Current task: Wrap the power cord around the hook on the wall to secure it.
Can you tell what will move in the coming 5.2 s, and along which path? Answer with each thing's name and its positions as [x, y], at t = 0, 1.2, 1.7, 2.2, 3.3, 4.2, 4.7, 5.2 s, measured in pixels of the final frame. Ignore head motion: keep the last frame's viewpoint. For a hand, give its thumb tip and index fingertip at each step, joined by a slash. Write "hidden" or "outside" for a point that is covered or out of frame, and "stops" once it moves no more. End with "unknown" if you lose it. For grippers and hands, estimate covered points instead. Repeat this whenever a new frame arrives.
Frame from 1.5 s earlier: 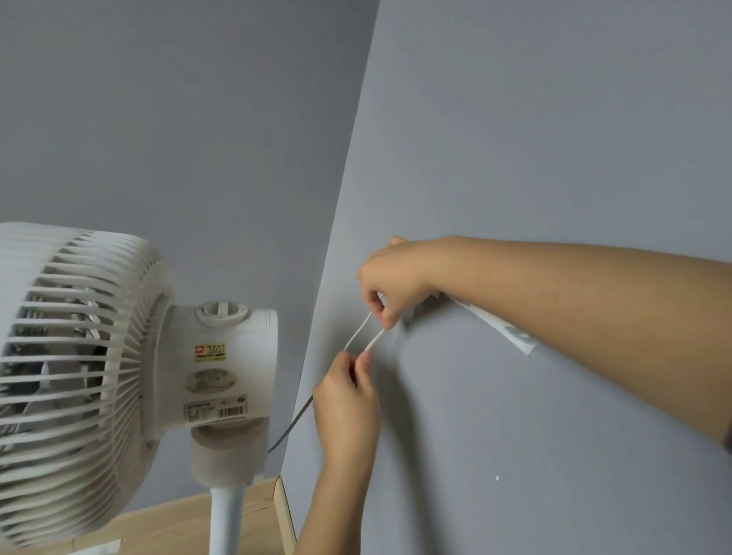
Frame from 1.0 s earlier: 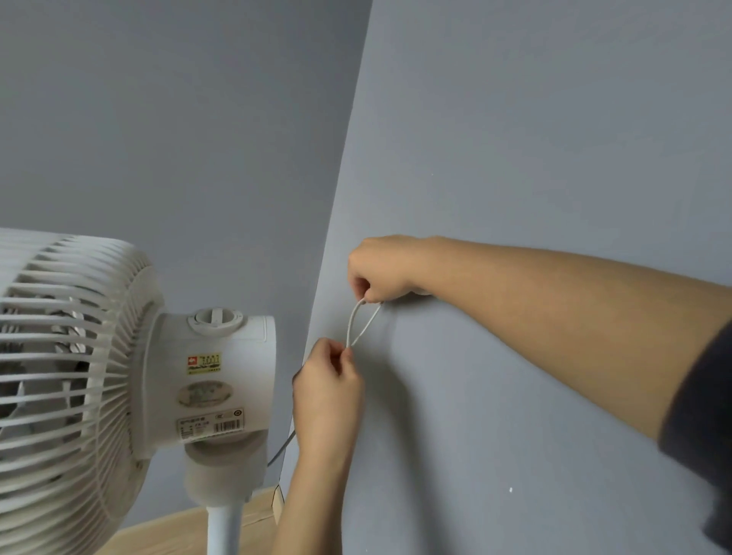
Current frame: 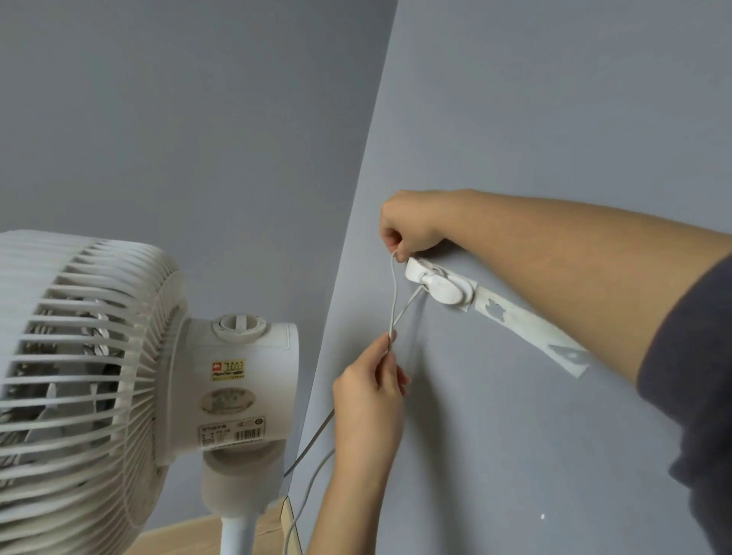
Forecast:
white power cord with plug: [395, 298] [470, 321] [438, 332] [387, 348] [383, 301] [412, 295] [451, 291] [492, 311]
left hand: [382, 353]/[397, 327] [462, 377]/[459, 398] [412, 389]/[421, 396] [375, 358]/[376, 383] [379, 357]/[391, 326] [414, 352]/[426, 345] [462, 339]/[478, 341] [504, 364]/[501, 377]
right hand: [401, 257]/[398, 253] [448, 262]/[440, 276] [448, 267]/[434, 270] [397, 330]/[397, 325] [400, 248]/[393, 254] [408, 242]/[396, 253] [428, 240]/[421, 247] [451, 257]/[435, 271]

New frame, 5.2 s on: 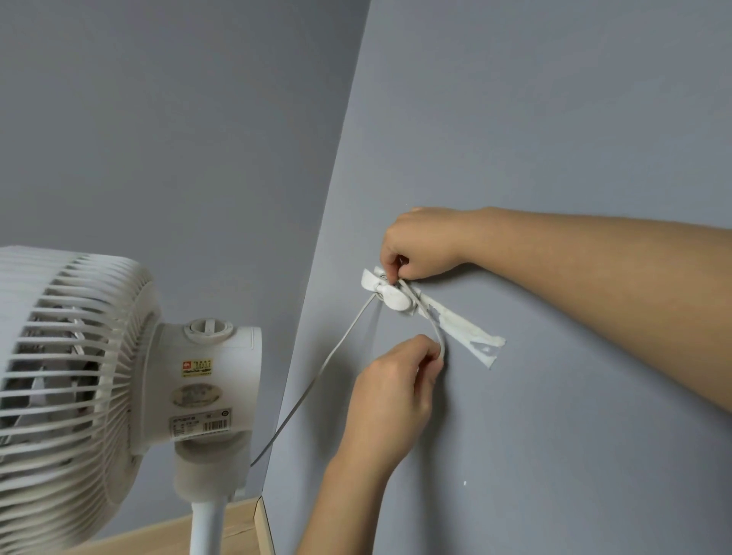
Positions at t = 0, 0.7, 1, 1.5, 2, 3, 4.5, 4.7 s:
white power cord with plug: [429, 315] [366, 352] [347, 345] [338, 325] [348, 315] [351, 301] [394, 332] [383, 334]
left hand: [435, 359]/[432, 369] [348, 366]/[342, 395] [322, 356]/[325, 377] [330, 355]/[339, 362] [345, 356]/[357, 342] [339, 351]/[358, 330] [384, 367]/[390, 377] [368, 362]/[368, 375]
right hand: [399, 269]/[386, 281] [366, 332]/[357, 320] [361, 332]/[364, 325] [367, 286]/[362, 294] [363, 263]/[349, 266] [368, 261]/[360, 264] [393, 261]/[377, 270] [373, 286]/[360, 288]

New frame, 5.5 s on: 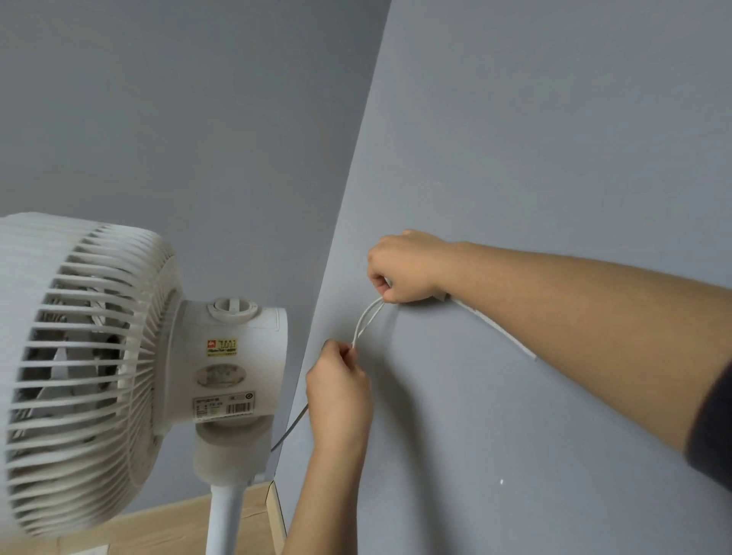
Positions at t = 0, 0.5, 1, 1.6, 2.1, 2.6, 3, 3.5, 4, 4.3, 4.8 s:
white power cord with plug: [363, 319] [363, 312] [355, 293] [364, 280] [395, 264] [443, 283] [457, 312] [401, 326] [363, 334] [354, 318] [360, 308]
left hand: [345, 349]/[354, 361] [347, 350]/[364, 348] [349, 334]/[371, 333] [358, 337]/[375, 342] [385, 315]/[403, 315] [444, 312]/[456, 338] [464, 360]/[457, 383] [376, 364]/[385, 376] [346, 353]/[359, 369] [342, 349]/[360, 345] [357, 351]/[372, 333]
right hand: [385, 283]/[387, 291] [390, 267]/[378, 272] [383, 240]/[372, 241] [399, 231]/[384, 239] [429, 221]/[419, 231] [442, 246]/[433, 251] [424, 229]/[394, 240] [402, 258]/[386, 263] [381, 312]/[390, 307] [380, 279]/[376, 285] [386, 250]/[377, 247]

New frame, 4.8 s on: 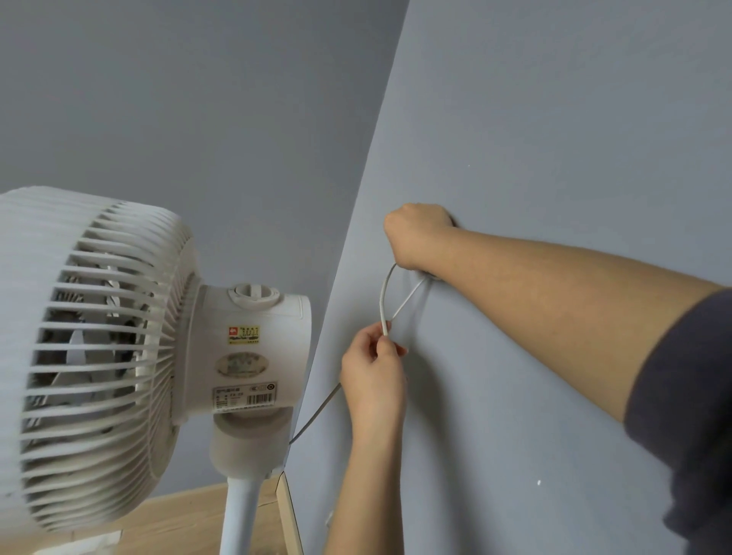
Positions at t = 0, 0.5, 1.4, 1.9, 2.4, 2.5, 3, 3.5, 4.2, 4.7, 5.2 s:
white power cord with plug: [382, 298] [380, 275] [437, 267] [479, 291] [480, 301] [484, 307] [430, 312] [401, 318] [386, 303] [383, 290] [385, 282]
left hand: [380, 342]/[396, 323] [376, 322]/[398, 321] [411, 317]/[415, 332] [477, 332]/[477, 353] [474, 356]/[473, 368] [480, 353]/[475, 365] [404, 345]/[403, 359] [380, 335]/[383, 355] [375, 345]/[385, 346] [381, 339]/[391, 339] [386, 337]/[397, 331]
right hand: [409, 237]/[399, 234] [415, 225]/[404, 223] [458, 212]/[454, 221] [467, 241]/[458, 245] [457, 236]/[449, 247] [459, 249]/[452, 255] [439, 251]/[423, 251] [415, 291]/[415, 293] [416, 249]/[399, 253] [411, 234]/[398, 229] [416, 226]/[403, 222]

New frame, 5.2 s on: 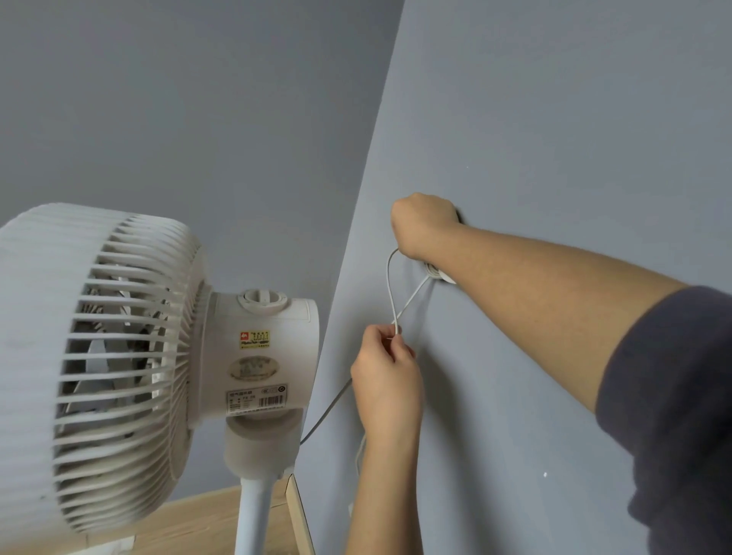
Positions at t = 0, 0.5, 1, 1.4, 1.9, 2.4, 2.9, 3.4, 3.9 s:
white power cord with plug: [389, 284] [407, 267] [464, 277] [475, 304] [423, 323] [400, 317] [385, 307] [384, 297] [386, 279]
left hand: [392, 338]/[403, 332] [408, 325]/[422, 323] [457, 316]/[473, 327] [466, 343]/[464, 357] [396, 354]/[414, 367] [376, 344]/[396, 364] [367, 343]/[384, 352] [372, 343]/[391, 350] [381, 337]/[398, 342]
right hand: [417, 228]/[404, 224] [431, 215]/[416, 221] [465, 239]/[461, 242] [464, 226]/[451, 241] [430, 290]/[425, 288] [420, 293]/[424, 286] [419, 264]/[408, 268] [416, 239]/[404, 245] [419, 224]/[401, 227]

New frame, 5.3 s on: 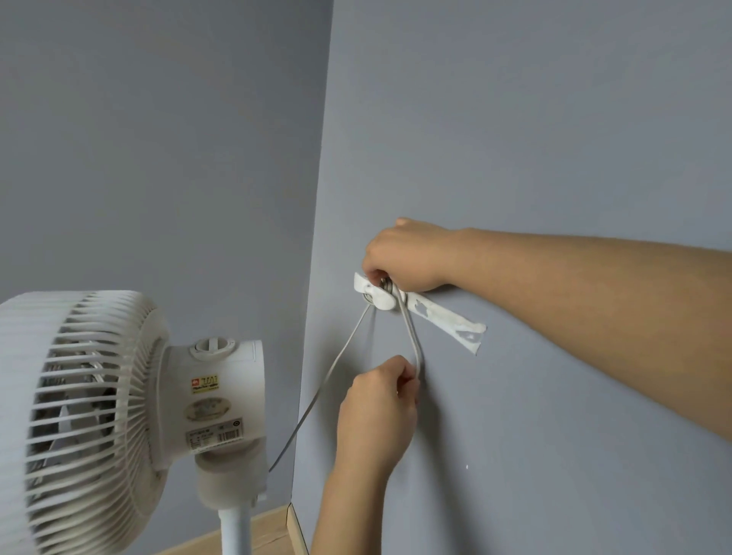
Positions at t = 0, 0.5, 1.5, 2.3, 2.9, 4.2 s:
white power cord with plug: [409, 324] [382, 345] [334, 343] [325, 311] [378, 280] [384, 327]
left hand: [408, 379]/[409, 386] [370, 386]/[372, 418] [328, 388]/[345, 391] [332, 370]/[334, 352] [329, 372]/[339, 362] [379, 368]/[388, 360]
right hand: [394, 264]/[374, 281] [374, 287]/[362, 294] [356, 294]/[354, 304] [351, 266]/[341, 267] [373, 244]/[368, 255] [384, 269]/[363, 278]

